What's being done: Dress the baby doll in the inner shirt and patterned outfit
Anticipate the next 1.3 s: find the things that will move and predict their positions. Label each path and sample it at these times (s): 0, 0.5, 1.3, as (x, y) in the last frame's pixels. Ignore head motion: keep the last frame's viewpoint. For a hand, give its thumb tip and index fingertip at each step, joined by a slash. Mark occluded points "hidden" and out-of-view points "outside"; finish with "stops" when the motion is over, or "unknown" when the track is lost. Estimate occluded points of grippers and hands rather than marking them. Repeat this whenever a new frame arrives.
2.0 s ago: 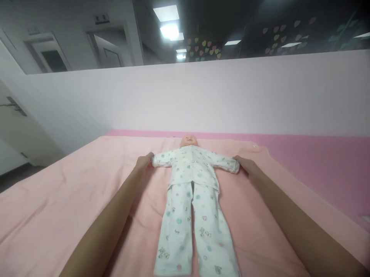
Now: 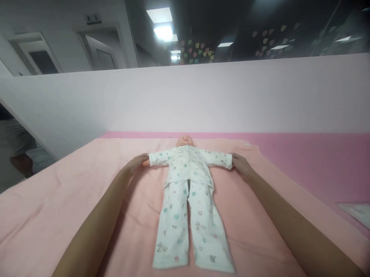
left hand: (153, 157)/(155, 156) (149, 158)/(150, 152) (180, 181)/(184, 181)
right hand: (227, 159)/(224, 156) (233, 158)/(229, 153) (201, 184)/(196, 185)

